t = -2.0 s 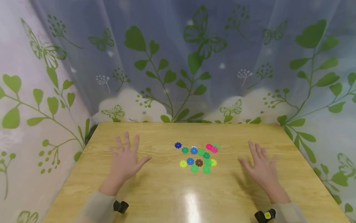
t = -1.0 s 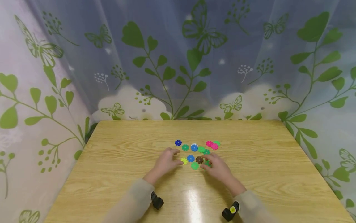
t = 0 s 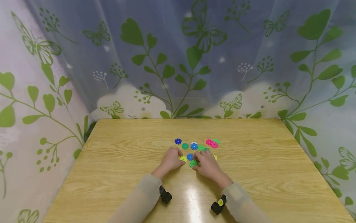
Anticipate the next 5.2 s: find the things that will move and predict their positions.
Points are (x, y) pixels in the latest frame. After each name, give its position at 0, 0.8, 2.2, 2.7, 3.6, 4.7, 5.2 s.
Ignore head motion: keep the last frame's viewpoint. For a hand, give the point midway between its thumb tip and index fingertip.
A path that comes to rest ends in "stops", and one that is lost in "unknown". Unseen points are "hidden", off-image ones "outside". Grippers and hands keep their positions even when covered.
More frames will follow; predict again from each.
yellow plastic snowflake disc: (183, 159) (184, 159) (187, 151) (188, 150) (187, 150) (179, 147) (179, 147)
light green plastic snowflake disc: (193, 164) (193, 163) (194, 151) (194, 150) (192, 149) (185, 147) (185, 147)
left hand: (183, 157) (184, 158) (187, 148) (189, 147) (189, 147) (183, 144) (183, 144)
right hand: (192, 161) (193, 160) (195, 148) (195, 149) (192, 148) (203, 155) (207, 163)

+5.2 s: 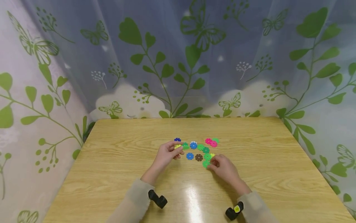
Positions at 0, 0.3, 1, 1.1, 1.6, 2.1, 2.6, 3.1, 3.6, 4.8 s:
light green plastic snowflake disc: (206, 164) (206, 165) (204, 161) (202, 160) (200, 149) (197, 147) (195, 148) stops
left hand: (182, 144) (182, 144) (182, 145) (183, 145) (185, 147) (187, 146) (186, 146) (187, 148) (187, 147) (191, 148)
right hand: (207, 162) (205, 162) (203, 159) (203, 157) (200, 148) (198, 144) (196, 146) (194, 147) stops

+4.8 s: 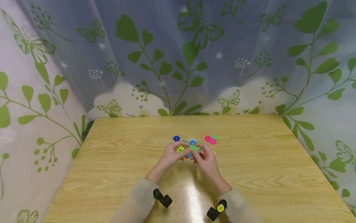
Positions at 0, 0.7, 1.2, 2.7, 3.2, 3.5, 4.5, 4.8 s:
yellow plastic snowflake disc: hidden hidden (212, 154) (211, 150) (200, 151) stops
right hand: (192, 146) (207, 145) (213, 146) (209, 147) (201, 149) stops

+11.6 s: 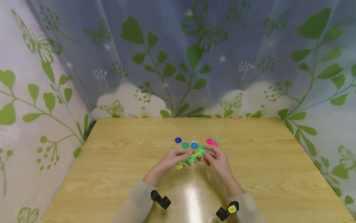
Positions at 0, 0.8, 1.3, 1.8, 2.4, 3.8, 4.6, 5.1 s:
yellow plastic snowflake disc: (180, 165) (177, 179) (178, 179) (180, 179) (182, 178) (189, 181) (191, 181) (188, 179)
light green plastic snowflake disc: hidden (181, 174) (182, 173) (183, 172) (185, 171) (190, 173) (191, 174) (188, 172)
light green plastic snowflake disc: (191, 159) (186, 168) (185, 167) (186, 166) (186, 164) (190, 166) (190, 166) (187, 165)
yellow plastic snowflake disc: (196, 155) (190, 162) (189, 161) (189, 159) (189, 158) (191, 158) (191, 159) (188, 158)
light green plastic snowflake disc: (200, 153) (195, 158) (192, 156) (192, 154) (192, 152) (192, 154) (191, 153) (188, 151)
brown plastic snowflake disc: (199, 158) (199, 158) (199, 158) (199, 157) (201, 157) (198, 153) (196, 153) (194, 152)

